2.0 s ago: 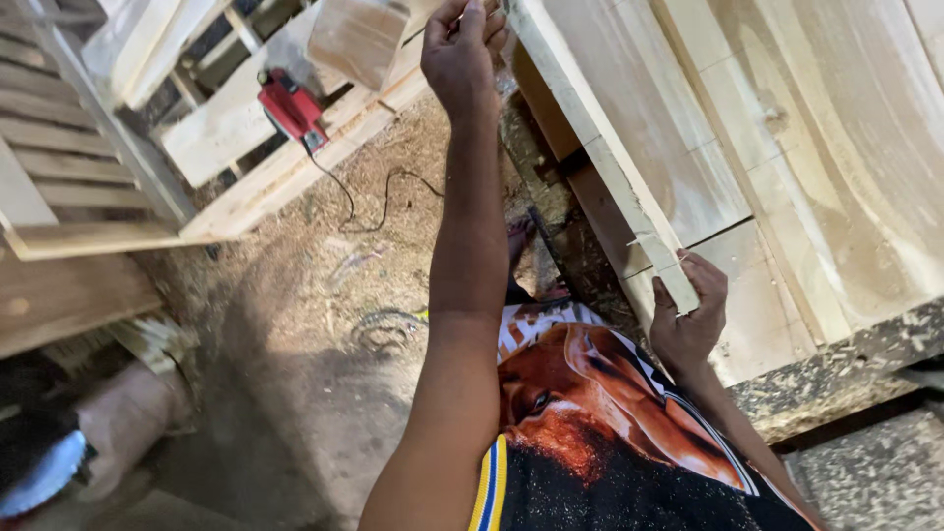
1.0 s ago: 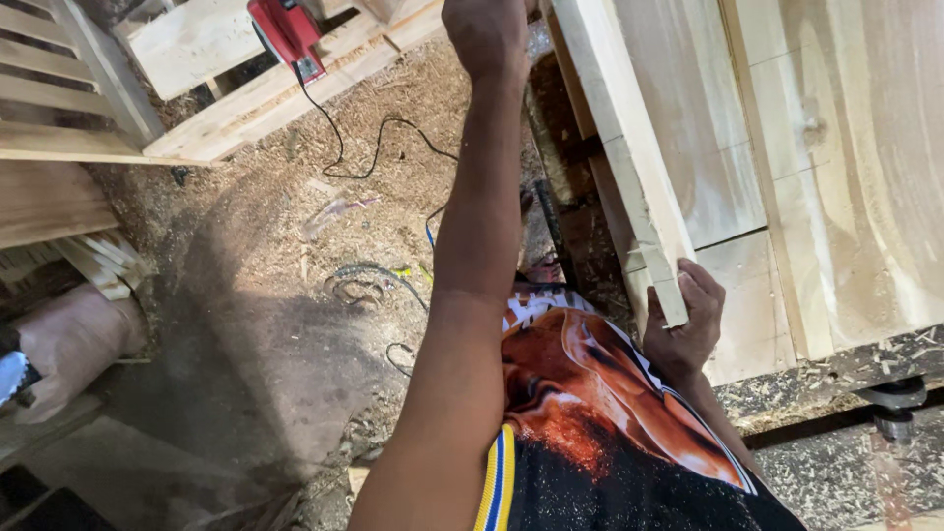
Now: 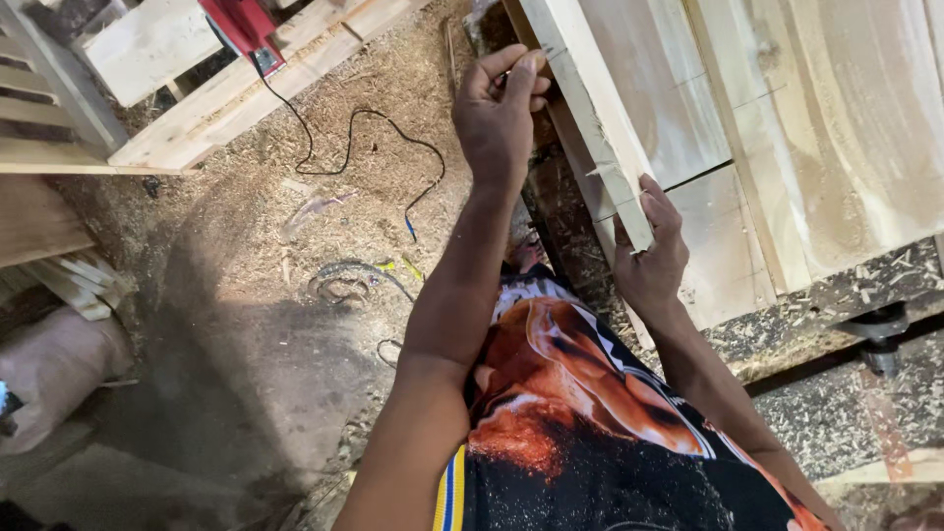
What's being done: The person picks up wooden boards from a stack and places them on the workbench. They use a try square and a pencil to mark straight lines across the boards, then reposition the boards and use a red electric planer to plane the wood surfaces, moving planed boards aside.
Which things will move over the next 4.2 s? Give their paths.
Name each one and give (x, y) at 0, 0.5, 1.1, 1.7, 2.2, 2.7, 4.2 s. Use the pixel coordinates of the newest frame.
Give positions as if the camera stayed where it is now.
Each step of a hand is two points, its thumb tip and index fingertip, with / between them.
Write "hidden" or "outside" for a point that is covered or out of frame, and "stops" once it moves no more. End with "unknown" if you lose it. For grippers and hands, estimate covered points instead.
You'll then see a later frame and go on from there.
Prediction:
medium wide wooden board: (593, 103) (606, 121) (615, 117) (606, 127) (603, 121) (633, 79) (565, 104)
short pencil: (540, 59) (556, 79) (575, 104) (596, 173) (586, 166) (576, 160) hidden
left hand: (524, 67)/(521, 57) (537, 60)/(536, 56) (564, 103)/(567, 96) (586, 174)/(586, 165) (590, 172)/(596, 172) (562, 159)/(565, 150) outside
right hand: (617, 218)/(648, 198) (625, 215)/(654, 196) (628, 193)/(657, 173) (612, 192)/(642, 170) (609, 195)/(641, 172) (644, 174)/(677, 152) (655, 264)/(648, 245)

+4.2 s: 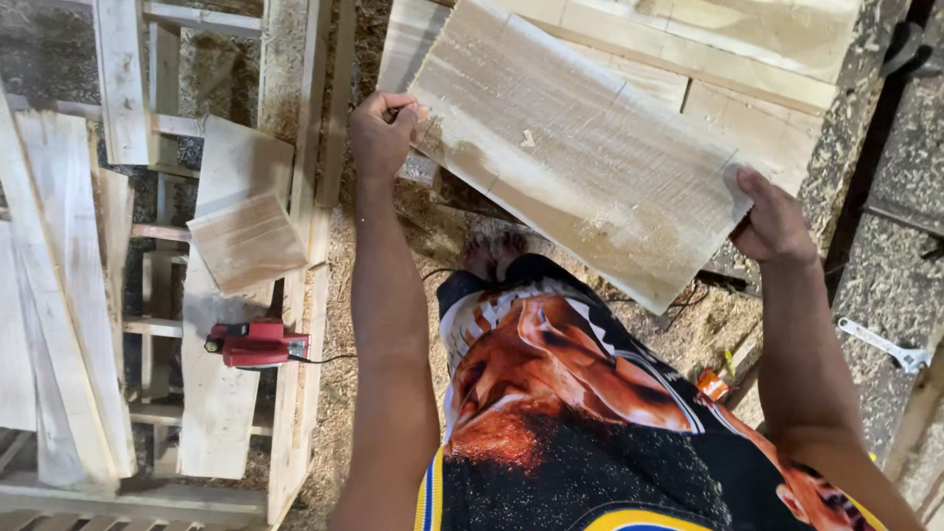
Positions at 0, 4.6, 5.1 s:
left hand: (416, 110)/(415, 103) (464, 14)/(466, 9) outside

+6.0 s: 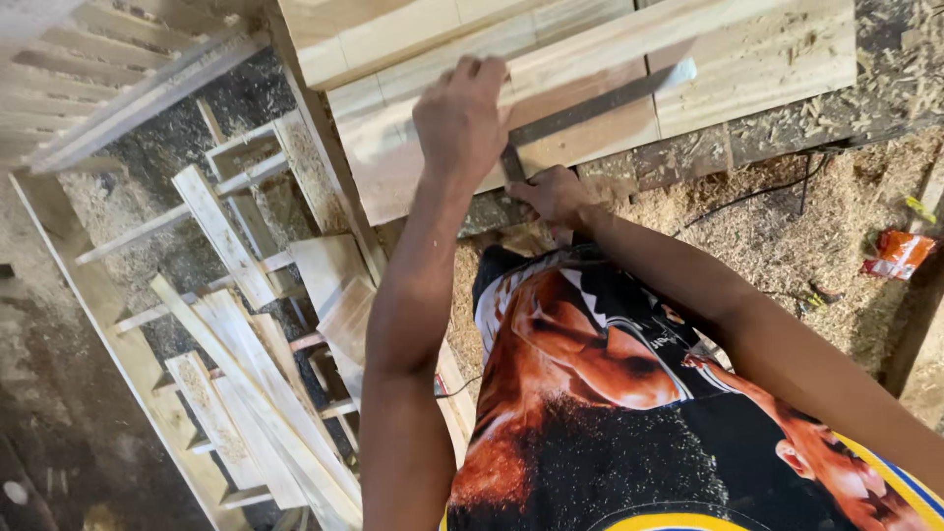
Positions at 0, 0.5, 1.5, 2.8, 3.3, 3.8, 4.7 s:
medium wide wooden board: (568, 74) (534, 106) (572, 68) stops
small square wooden board: (350, 327) (350, 327) (350, 327) (337, 316) (325, 330) (296, 321) (394, 141)
metal try square: (575, 115) (836, 152) (599, 39) hidden hidden (625, 12) (625, 12)
left hand: (514, 107)/(498, 77) (471, 180)/(470, 154) (420, 211)/(394, 204) (417, 399)/(421, 391) (415, 417)/(417, 408) (296, 343)/(311, 322) (324, 150)/(315, 122)
right hand: (512, 194)/(533, 211) (734, 207)/(724, 223) (640, 99)/(693, 96) (354, 317)/(379, 292) (342, 338)/(350, 319) (366, 310)/(362, 293) (471, 228)/(453, 134)

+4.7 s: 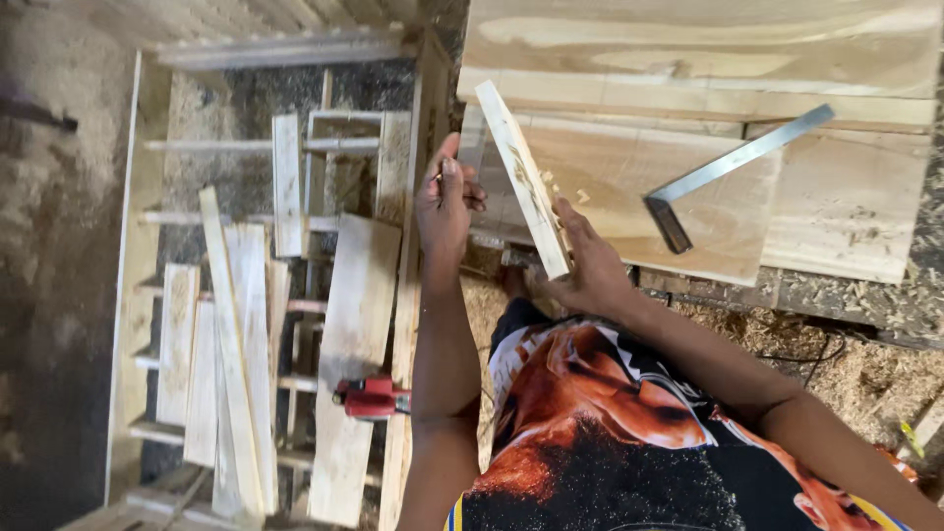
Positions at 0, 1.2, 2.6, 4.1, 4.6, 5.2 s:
small square wooden board: (524, 180) (495, 169) (495, 171) (524, 191) (524, 186) (417, 205)
short pencil: (441, 176) (481, 136) hidden (523, 222) (525, 219) hidden
left hand: (455, 162)/(456, 139) (471, 133)/(470, 124) (474, 135)/(473, 129) (525, 232)/(521, 227) (512, 224)/(512, 218) (398, 290)/(387, 277)
right hand: (540, 275)/(564, 196) (544, 281)/(553, 202) (543, 282)/(553, 202) (548, 269)/(562, 199) (560, 258)/(570, 203) (524, 239)/(520, 226)

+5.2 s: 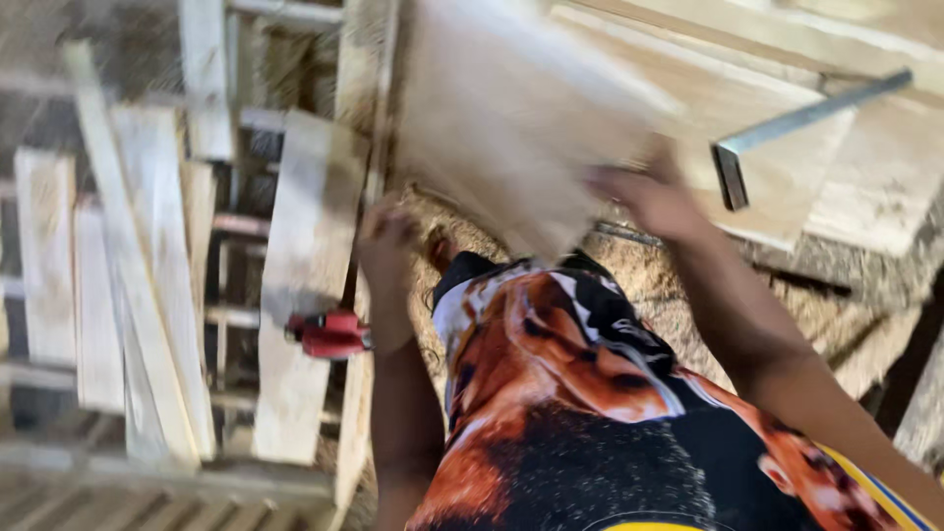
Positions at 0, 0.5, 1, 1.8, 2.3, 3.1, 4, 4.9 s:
medium wide wooden board: (723, 133) (723, 133) (723, 133) (723, 133) (723, 133) (723, 133) (656, 161) (332, 209)
small square wooden board: (524, 125) (362, 233) (358, 248) (316, 246) (307, 246) (310, 234) stops
metal try square: (789, 121) (789, 121) (789, 121) (789, 121) (727, 170) (866, 211) (883, 195) (883, 195)
left hand: (404, 220)/(390, 203) (284, 276)/(306, 262) (302, 286)/(299, 287) (299, 279)/(289, 276) (364, 229)/(367, 231) (440, 165)/(444, 178) (492, 166)/(478, 148) (306, 305)/(310, 310)
right hand: (592, 179)/(583, 162) (363, 167)/(357, 175) (364, 220)/(367, 224) (560, 296)/(571, 289) (700, 199)/(726, 195) (833, 232)/(857, 223) (780, 231)/(768, 244) (394, 174)/(428, 168)

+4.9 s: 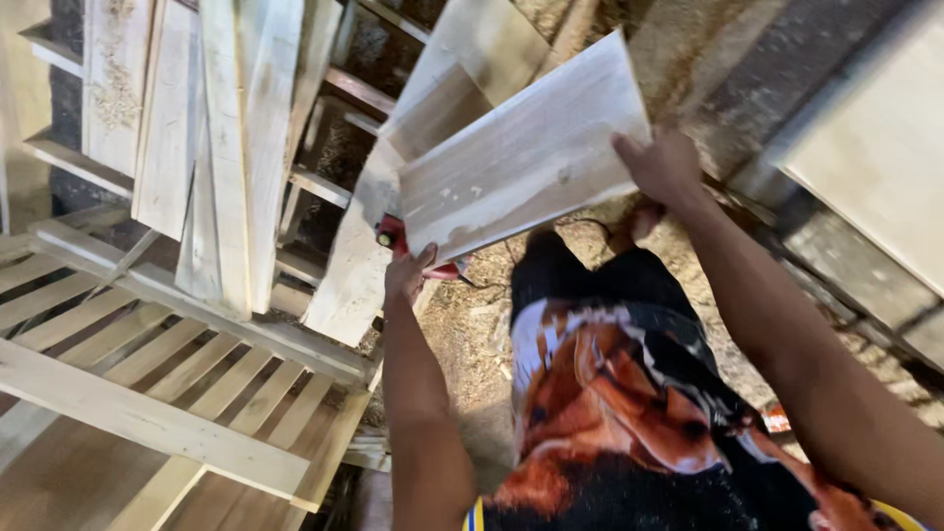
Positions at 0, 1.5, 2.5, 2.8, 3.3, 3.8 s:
medium wide wooden board: (524, 155) (533, 156) (557, 154) stops
left hand: (437, 238)/(431, 238) (579, 121)/(570, 130) (923, 33)/outside (942, 4)/outside outside outside
right hand: (613, 139)/(646, 143) (833, 269)/(836, 251) outside outside outside outside

